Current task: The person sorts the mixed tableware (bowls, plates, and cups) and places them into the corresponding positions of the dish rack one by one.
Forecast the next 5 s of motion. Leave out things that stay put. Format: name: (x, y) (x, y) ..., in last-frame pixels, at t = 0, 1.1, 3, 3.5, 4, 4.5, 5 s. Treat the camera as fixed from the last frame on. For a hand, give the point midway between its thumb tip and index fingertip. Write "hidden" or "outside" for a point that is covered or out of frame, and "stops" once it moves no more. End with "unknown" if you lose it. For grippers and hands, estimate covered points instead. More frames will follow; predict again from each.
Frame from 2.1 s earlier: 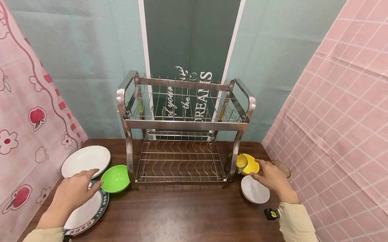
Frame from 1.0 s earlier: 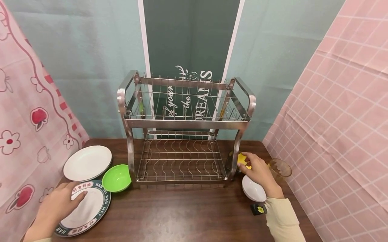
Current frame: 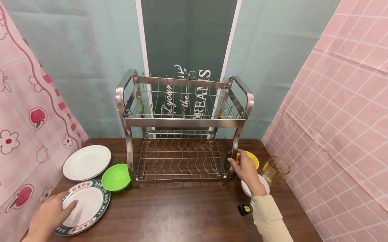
white plate with teal lettered rim: (82, 207) (82, 207) hidden hidden (74, 198) (67, 199) (66, 193)
left hand: (73, 199) (66, 209) unknown

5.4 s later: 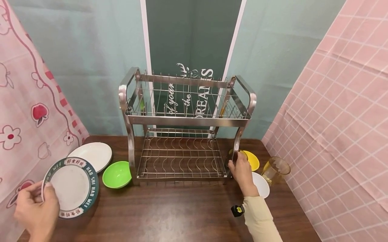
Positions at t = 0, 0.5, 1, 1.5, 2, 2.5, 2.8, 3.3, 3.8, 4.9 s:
white plate with teal lettered rim: (70, 188) (74, 179) (76, 170) (76, 164) (78, 157) (79, 151) (79, 146) (74, 131) (69, 123) (78, 102)
left hand: (41, 186) (44, 179) (43, 173) (42, 169) (43, 163) (45, 155) (42, 146) (32, 129) (23, 120) (40, 116)

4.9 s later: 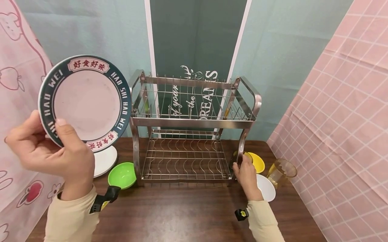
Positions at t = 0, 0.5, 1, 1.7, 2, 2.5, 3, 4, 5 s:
white plate with teal lettered rim: (85, 104) (88, 98) (114, 96) (120, 92) (122, 93) (132, 86) (133, 82) (138, 85) (141, 84)
left hand: (48, 118) (58, 118) (88, 113) (99, 110) (107, 117) (123, 102) (126, 91) (132, 88) (134, 86)

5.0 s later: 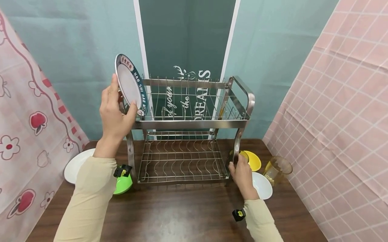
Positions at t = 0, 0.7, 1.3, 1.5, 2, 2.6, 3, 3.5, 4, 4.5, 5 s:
left hand: (124, 87) (129, 87) (128, 87) (127, 87) (128, 87) (129, 89) (129, 89) (130, 89) (129, 94) (124, 107) (115, 121)

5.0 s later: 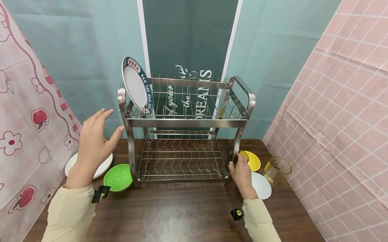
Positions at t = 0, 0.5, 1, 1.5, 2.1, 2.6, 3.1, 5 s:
left hand: (117, 119) (110, 133) (101, 145) (91, 156) (84, 168) (84, 176) (87, 180) (80, 184)

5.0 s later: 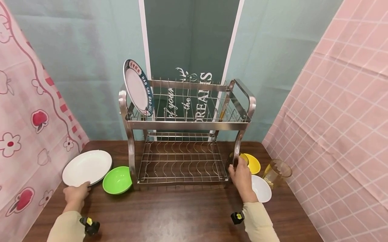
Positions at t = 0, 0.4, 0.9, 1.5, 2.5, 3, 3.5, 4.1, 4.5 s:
white plate with thin dark rim: (87, 168) (88, 169) (87, 169) (78, 164) (78, 144) (77, 135) (73, 129) (69, 114) (68, 109)
left hand: (79, 186) (84, 188) (76, 185) (71, 178) (65, 157) (70, 153) (65, 149) (68, 140) (70, 139)

